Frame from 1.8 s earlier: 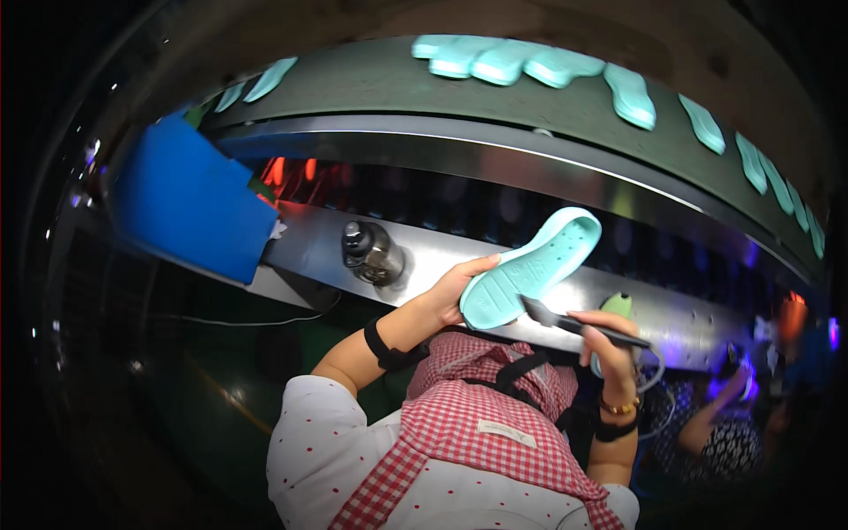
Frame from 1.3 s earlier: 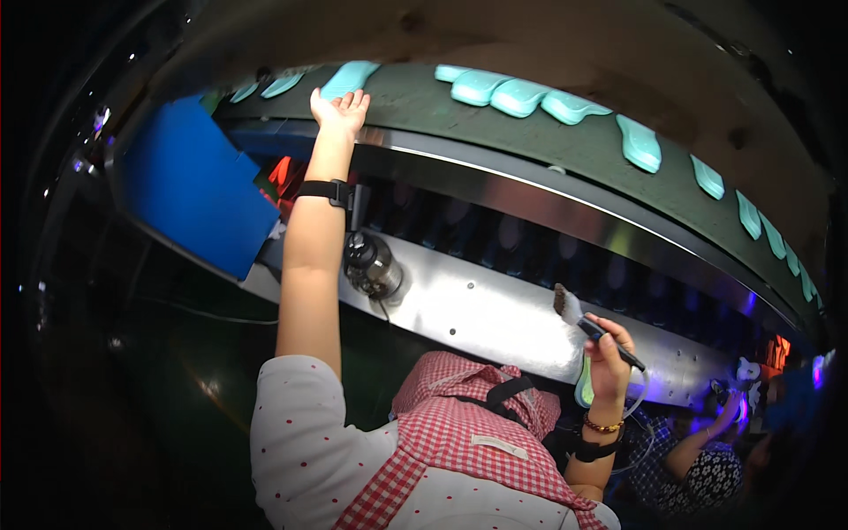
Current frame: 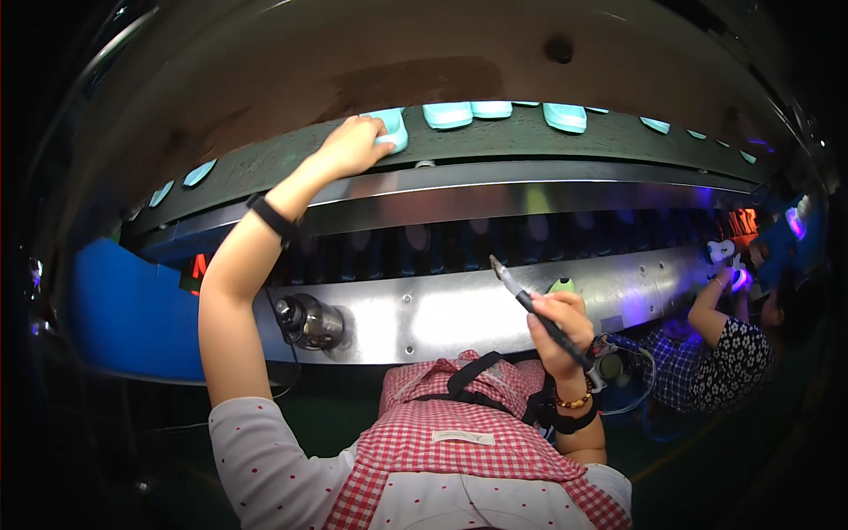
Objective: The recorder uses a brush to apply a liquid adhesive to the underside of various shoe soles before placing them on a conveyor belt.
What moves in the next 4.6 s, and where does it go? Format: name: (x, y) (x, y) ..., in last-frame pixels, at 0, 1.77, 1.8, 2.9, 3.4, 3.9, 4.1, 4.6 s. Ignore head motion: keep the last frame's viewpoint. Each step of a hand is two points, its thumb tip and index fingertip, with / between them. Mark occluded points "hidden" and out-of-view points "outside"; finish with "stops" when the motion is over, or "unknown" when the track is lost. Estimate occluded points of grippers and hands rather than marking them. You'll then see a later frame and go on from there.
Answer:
black-handled glue brush: (535, 309) (516, 306) (518, 292) (503, 311) (527, 319) (549, 327) (533, 324) (496, 314)
mint shoe sole: (388, 130) (457, 296) (457, 292) (441, 219) (501, 276) (474, 292) (465, 289) (440, 308)
left hand: (390, 147)/(379, 138) (404, 271)/(468, 261) (400, 269)/(464, 257) (401, 261)/(456, 240) (449, 269)/(481, 277) (425, 279)/(457, 285) (402, 274)/(443, 279) (385, 275)/(457, 266)
right hand: (531, 318)/(537, 304) (500, 319)/(495, 303) (500, 319)/(495, 303) (508, 318)/(500, 304) (533, 348)/(522, 335) (549, 333)/(536, 322) (538, 338)/(528, 324) (488, 325)/(483, 312)

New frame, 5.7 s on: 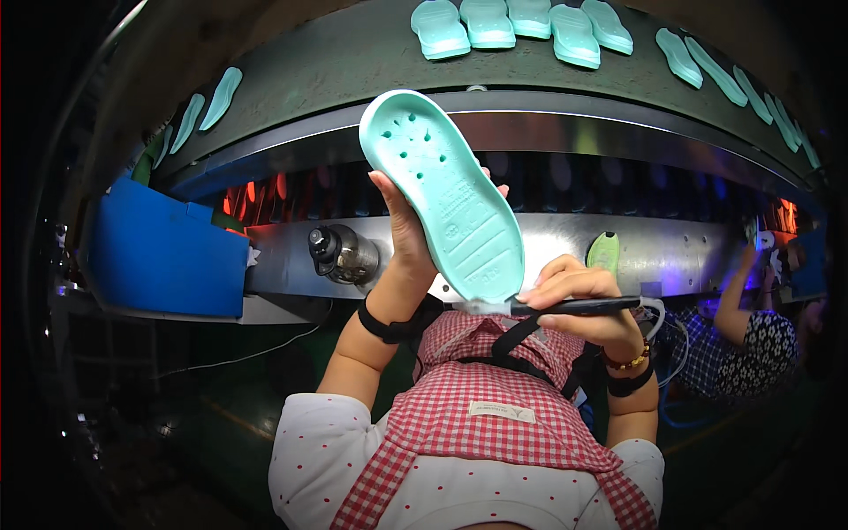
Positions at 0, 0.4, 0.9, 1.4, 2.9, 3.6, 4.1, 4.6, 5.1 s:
black-handled glue brush: (546, 307) (542, 267) (553, 275) (554, 308) (528, 265) (582, 253) (590, 261) (572, 247) (558, 215)
mint shoe sole: (445, 196) (482, 164) (492, 148) (549, 230) (506, 242) (236, 85) stops
mint shoe sole: (440, 29) (440, 29) (440, 29) (440, 29) (440, 29) (440, 29) (388, 72) (413, 224) (522, 261)
left hand: (357, 181)/(456, 141) (418, 193)/(488, 162) (429, 178)/(485, 157) (499, 209)/(533, 213) (493, 234)/(512, 233) (297, 73)/(309, 67) (418, 100)/(412, 90) (380, 236)/(446, 220) (476, 228)/(538, 230)
right hand: (548, 317)/(541, 297) (549, 276)/(541, 257) (550, 280)/(543, 265) (555, 318)/(547, 304) (522, 276)/(527, 251) (595, 263)/(587, 239) (595, 268)/(595, 248) (579, 253)/(574, 234) (549, 217)/(547, 206)

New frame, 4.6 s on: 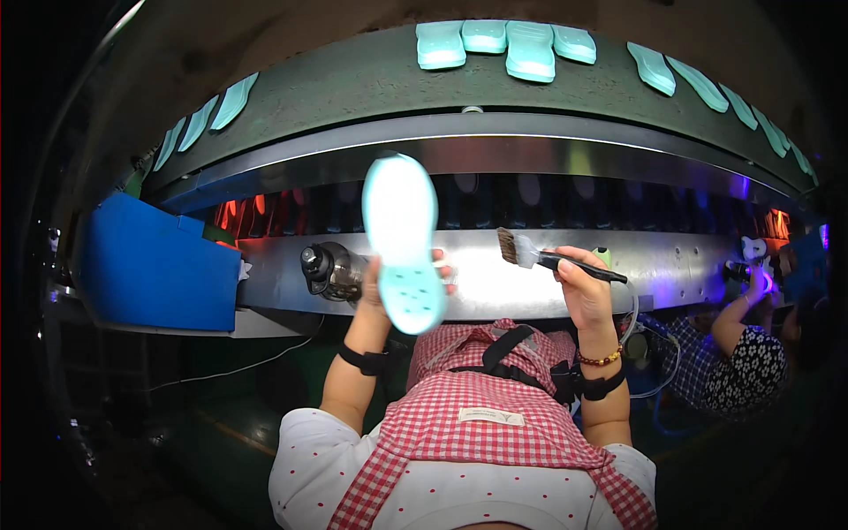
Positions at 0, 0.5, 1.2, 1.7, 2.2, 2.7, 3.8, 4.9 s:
black-handled glue brush: (556, 261) (543, 231) (541, 286) (543, 285) (552, 276) (545, 309) (587, 328) (558, 332)
mint shoe sole: (403, 242) (507, 275) (494, 265) (452, 215) (448, 197) (551, 219) (488, 242) (470, 249)
left hand: (371, 254)/(435, 237) (463, 244)/(524, 245) (443, 230)/(513, 228) (385, 218)/(451, 187) (376, 200)/(468, 172) (478, 223)/(514, 222) (414, 200)/(482, 206) (381, 221)/(476, 187)
right hand: (564, 267)/(558, 249) (534, 233)/(532, 222) (524, 292)/(518, 274) (537, 299)/(532, 283) (555, 290)/(550, 270) (542, 326)/(535, 308) (575, 338)/(572, 322) (551, 343)/(548, 327)

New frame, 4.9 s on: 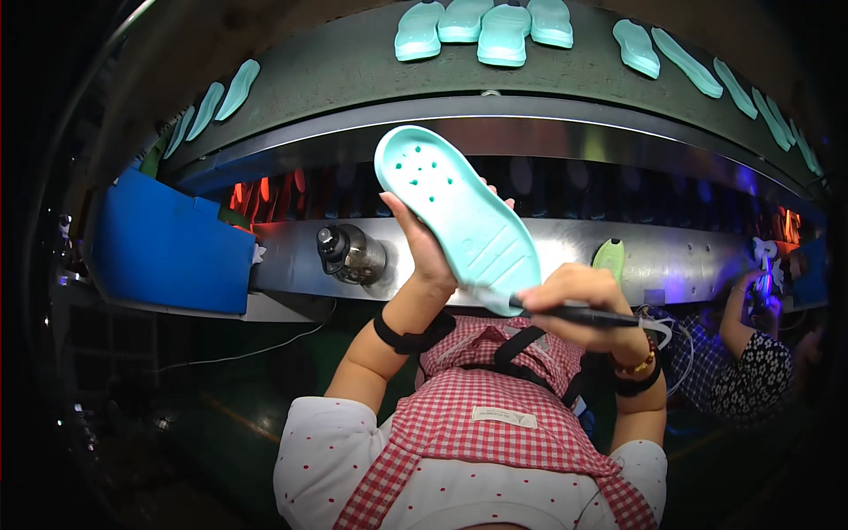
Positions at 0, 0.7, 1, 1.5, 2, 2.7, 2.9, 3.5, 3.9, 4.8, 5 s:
black-handled glue brush: (550, 307) (536, 271) (516, 297) (510, 337) (542, 340) (572, 320) (520, 320) (514, 317) (517, 312) (559, 279) (534, 297)
mint shoe sole: (460, 220) (475, 180) (463, 186) (450, 195) (495, 303) (464, 264) (489, 246) (493, 238) (498, 233) (488, 252) (490, 250)
left hand: (378, 196)/(470, 164) (412, 207)/(489, 181) (410, 209)/(475, 187) (405, 213)/(458, 187) (476, 265)/(513, 254) (429, 243)/(472, 234) (444, 231)/(485, 230) (456, 229)/(494, 231) (460, 226)/(498, 228) (459, 235)/(500, 240) (461, 237)/(501, 243)
right hand: (543, 319)/(539, 301) (547, 278)/(537, 263) (516, 312)/(508, 294) (505, 347)/(498, 331) (545, 348)/(530, 340) (569, 338)/(561, 316) (532, 329)/(518, 313) (516, 319)/(510, 307) (521, 313)/(512, 304) (559, 281)/(550, 272) (538, 297)/(531, 288)

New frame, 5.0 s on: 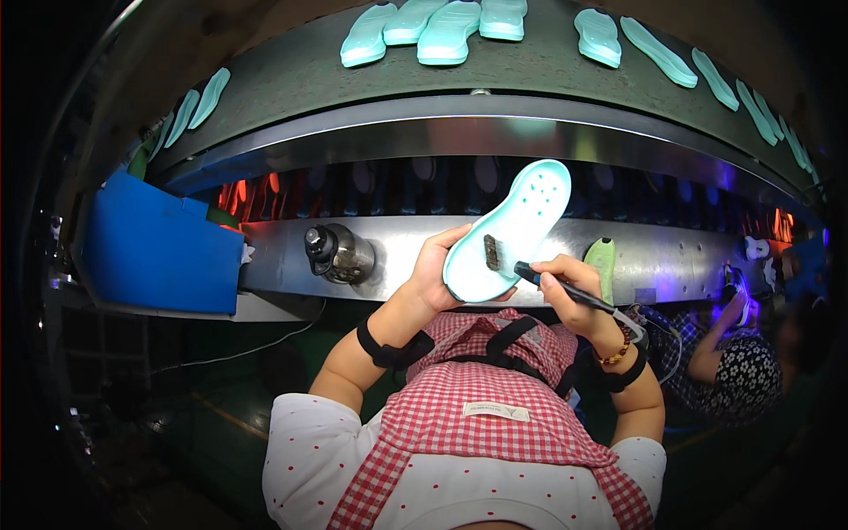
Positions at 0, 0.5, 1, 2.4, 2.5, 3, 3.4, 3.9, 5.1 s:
black-handled glue brush: (543, 280) (561, 222) (551, 288) (595, 274) (597, 270) (606, 233) (571, 232) (528, 214) (562, 286)
mint shoe sole: (507, 233) (506, 239) (465, 229) hidden hidden (259, 66) stops
mint shoe sole: (367, 36) (367, 36) (367, 36) (492, 60) (494, 61) (439, 121) (483, 248) (513, 247) (458, 189)
left hand: (468, 225)/(506, 230) (474, 231)/(506, 232) (432, 223)/(466, 220) (487, 51)/(471, 40) (497, 55)/(481, 44) (390, 148)/(388, 131) (458, 232)/(506, 237) (469, 216)/(513, 209) (382, 187)/(467, 149)
right hand: (547, 279)/(539, 271) (553, 225)/(553, 210) (566, 292)/(548, 275) (585, 282)/(596, 271) (585, 278)/(599, 268) (609, 237)/(608, 222) (578, 236)/(572, 218) (519, 218)/(518, 204) (556, 295)/(548, 277)

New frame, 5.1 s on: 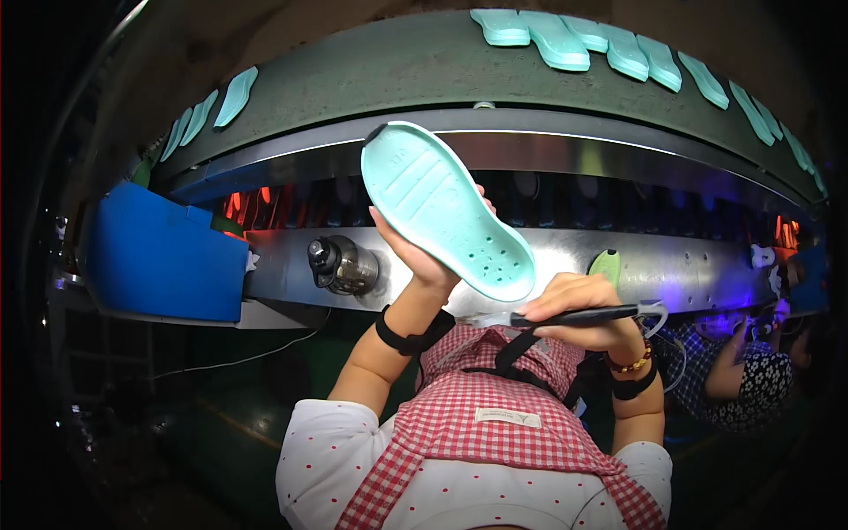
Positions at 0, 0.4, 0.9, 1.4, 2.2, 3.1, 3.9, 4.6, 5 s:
black-handled glue brush: (550, 318) (556, 277) (550, 292) (574, 333) (570, 300) (571, 341) (569, 296) (583, 323) (591, 332)
mint shoe sole: (447, 211) (446, 199) (526, 195) (537, 257) (474, 247) (459, 252) (474, 197) (530, 183) (577, 239)
left hand: (368, 210)/(456, 168) (362, 195)/(457, 159) (462, 213)/(507, 208) (495, 245)/(528, 244) (421, 199)/(503, 194) (367, 227)/(464, 185) (414, 216)/(498, 186) (465, 215)/(512, 186) (514, 230)/(553, 225)
right hand: (544, 326)/(536, 309) (558, 290)/(553, 271) (539, 309)/(534, 288) (571, 343)/(560, 333) (562, 310)/(560, 290) (543, 347)/(542, 333) (576, 305)/(567, 287) (573, 335)/(571, 323) (585, 348)/(583, 340)

